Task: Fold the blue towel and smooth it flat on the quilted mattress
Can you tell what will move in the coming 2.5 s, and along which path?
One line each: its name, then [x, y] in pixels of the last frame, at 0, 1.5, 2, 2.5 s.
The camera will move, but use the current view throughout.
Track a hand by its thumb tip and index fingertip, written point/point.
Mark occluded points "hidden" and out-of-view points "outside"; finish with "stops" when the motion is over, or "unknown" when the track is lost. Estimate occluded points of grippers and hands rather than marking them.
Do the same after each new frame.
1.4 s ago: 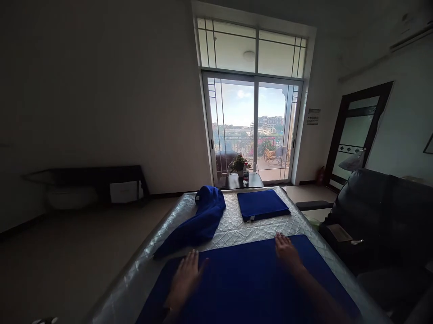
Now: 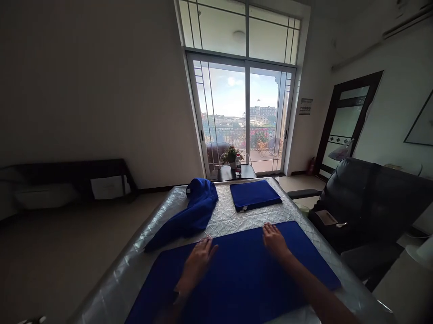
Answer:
left hand: [214, 248]/[211, 239] [183, 253]/[178, 243] [236, 249]/[236, 236] [172, 259]/[166, 252]

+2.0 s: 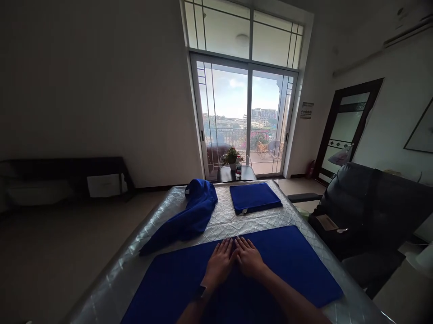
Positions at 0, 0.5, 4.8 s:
left hand: [236, 255]/[236, 241] [169, 264]/[163, 256] [193, 255]/[191, 246]
right hand: [235, 257]/[233, 241] [294, 233]/[291, 227] unknown

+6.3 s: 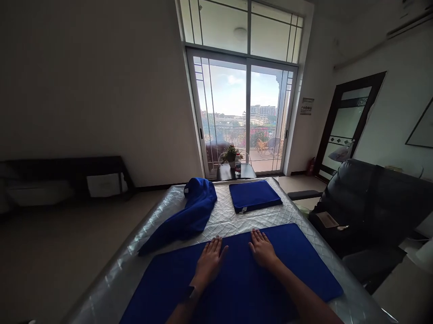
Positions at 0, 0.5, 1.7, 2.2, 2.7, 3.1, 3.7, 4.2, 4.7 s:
left hand: [225, 251]/[223, 240] [170, 260]/[161, 253] [223, 253]/[221, 241] [169, 262]/[163, 255] [222, 251]/[227, 242] [241, 252]/[239, 239] unknown

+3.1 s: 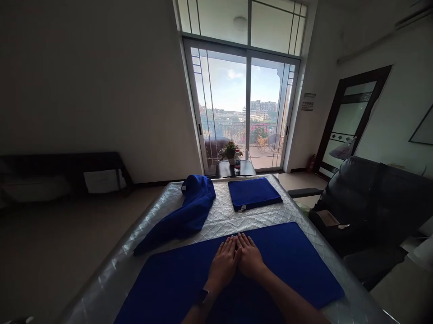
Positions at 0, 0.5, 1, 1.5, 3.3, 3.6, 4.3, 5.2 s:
right hand: [235, 254]/[234, 238] [277, 237]/[277, 226] [293, 233]/[294, 224] [234, 261]/[232, 244] [245, 246]/[245, 232] [292, 230]/[289, 224] [246, 245]/[244, 232] unknown

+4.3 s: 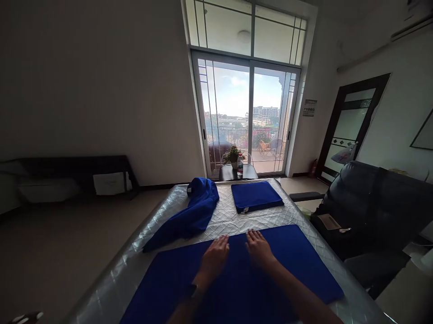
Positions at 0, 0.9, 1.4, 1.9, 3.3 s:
left hand: [226, 247]/[229, 238] [181, 255]/[177, 246] [173, 256]/[171, 249] [239, 251]/[242, 240] [219, 253]/[221, 244]

